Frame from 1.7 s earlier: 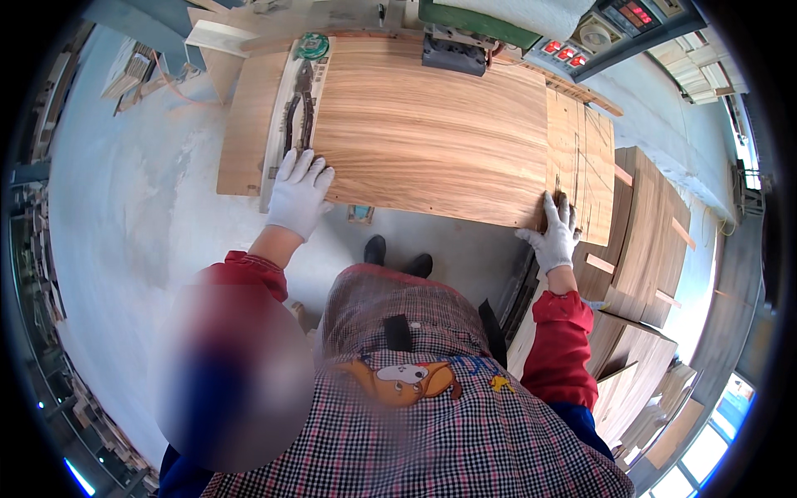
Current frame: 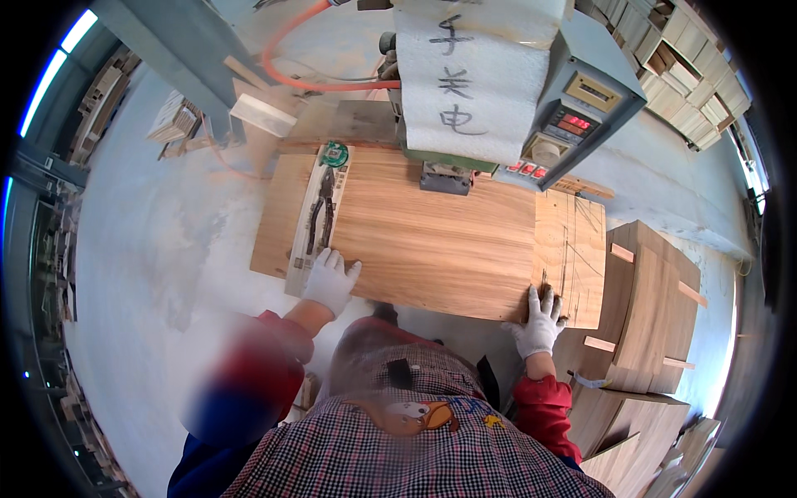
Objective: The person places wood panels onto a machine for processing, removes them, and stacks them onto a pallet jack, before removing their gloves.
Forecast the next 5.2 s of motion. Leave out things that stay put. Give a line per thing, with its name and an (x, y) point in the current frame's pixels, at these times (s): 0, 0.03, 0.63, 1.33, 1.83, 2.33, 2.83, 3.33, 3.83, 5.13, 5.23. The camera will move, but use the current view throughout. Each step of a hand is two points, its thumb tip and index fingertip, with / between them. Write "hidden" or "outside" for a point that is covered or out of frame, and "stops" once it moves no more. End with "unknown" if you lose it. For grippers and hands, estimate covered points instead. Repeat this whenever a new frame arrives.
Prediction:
wood panel with straight grain: (436, 237) (437, 237) (435, 236) (437, 233) (437, 233) (438, 234) (447, 239) (479, 264) (573, 400) (599, 485) (602, 484)
left hand: (349, 294)/(355, 262) (349, 294)/(355, 262) (347, 295)/(353, 261) (345, 293)/(351, 258) (344, 290)/(350, 256) (343, 287)/(350, 256) (383, 299)/(385, 271) (373, 259)/(370, 235) (527, 338)/(533, 318) (604, 311)/(592, 306) (605, 312)/(592, 307)

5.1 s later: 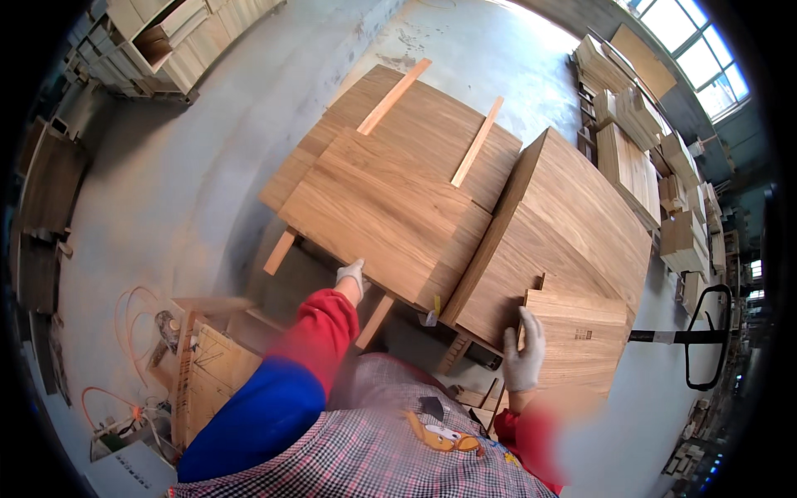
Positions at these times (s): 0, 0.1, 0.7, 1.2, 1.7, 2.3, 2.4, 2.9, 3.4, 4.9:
wood panel with wavy grain: (377, 212) (377, 212) (360, 234) (357, 237) (367, 237) (398, 347) (384, 369) (310, 426) (260, 429) (237, 454)
left hand: (360, 258)/(354, 264) (362, 256)/(356, 264) (335, 289)/(328, 292) (338, 295)/(337, 293) (309, 272)/(316, 273) (293, 344)/(314, 324) (288, 376)/(305, 355) (311, 453)/(318, 439) (329, 497)/(328, 489) outside
right hand: (512, 332)/(523, 311) (483, 331)/(492, 308) (429, 299)/(433, 275) (436, 244)/(455, 226) (450, 230)/(456, 234) (528, 440)/(523, 448) (515, 447)/(511, 454) (417, 427)/(388, 413) (350, 429)/(311, 398) (312, 437)/(277, 410)

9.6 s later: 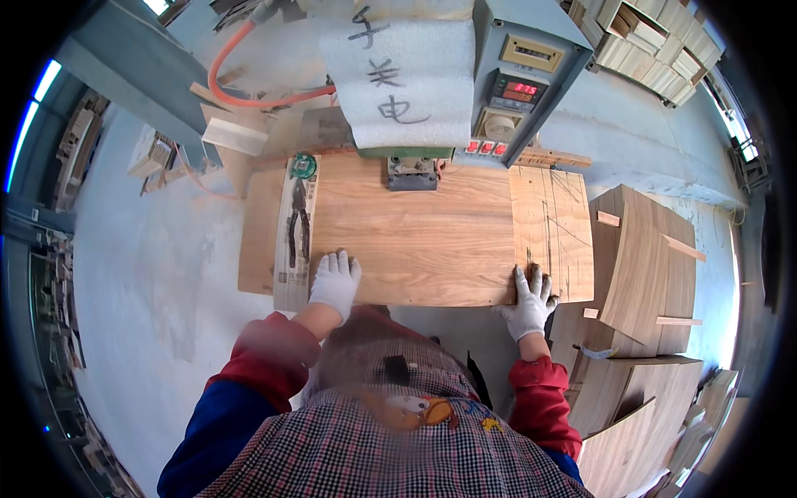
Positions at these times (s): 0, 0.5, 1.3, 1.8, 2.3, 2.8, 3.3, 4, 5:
wood panel with wavy grain: (413, 230) (415, 230) (416, 231) (416, 231) (417, 231) (489, 254) (574, 361) (603, 457) (606, 467)
left hand: (346, 289)/(351, 259) (351, 288)/(354, 258) (347, 288)/(351, 257) (345, 291)/(350, 254) (352, 291)/(358, 258) (439, 333)/(449, 318) (464, 324)/(473, 325) (561, 361)/(563, 359) (631, 335)/(622, 329)

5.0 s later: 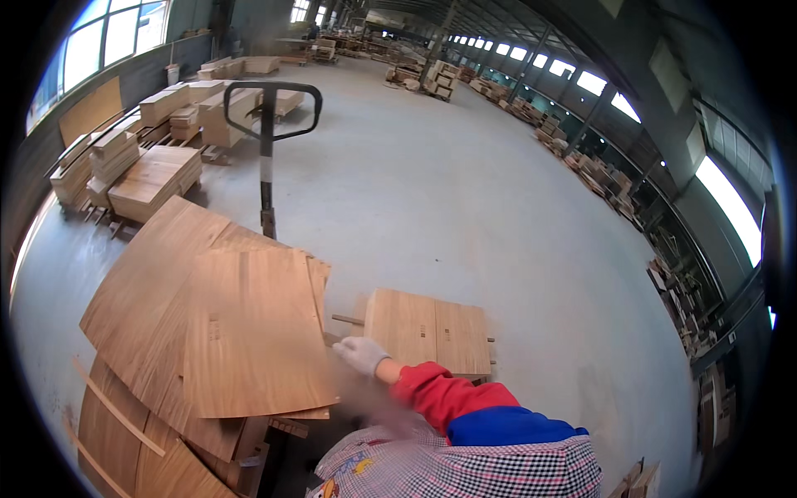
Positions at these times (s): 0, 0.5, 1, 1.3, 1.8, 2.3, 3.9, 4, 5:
wood panel with fine grain: (112, 442) hidden hidden hidden (240, 436) (350, 360) outside outside outside
left hand: (194, 449)/(197, 450) (243, 418)/(235, 419) (286, 418)/(271, 417) (312, 435)/(294, 431) (327, 444)/(307, 440) (322, 450)/(304, 449) (509, 483)/outside (512, 482)/outside outside
right hand: (337, 346)/(346, 353) (342, 333)/(347, 341) (377, 361)/(375, 363) (422, 389)/(421, 391) (458, 378)/(444, 368) (481, 357)/(459, 351) (467, 430)/(458, 436) (466, 435)/(456, 441) outside

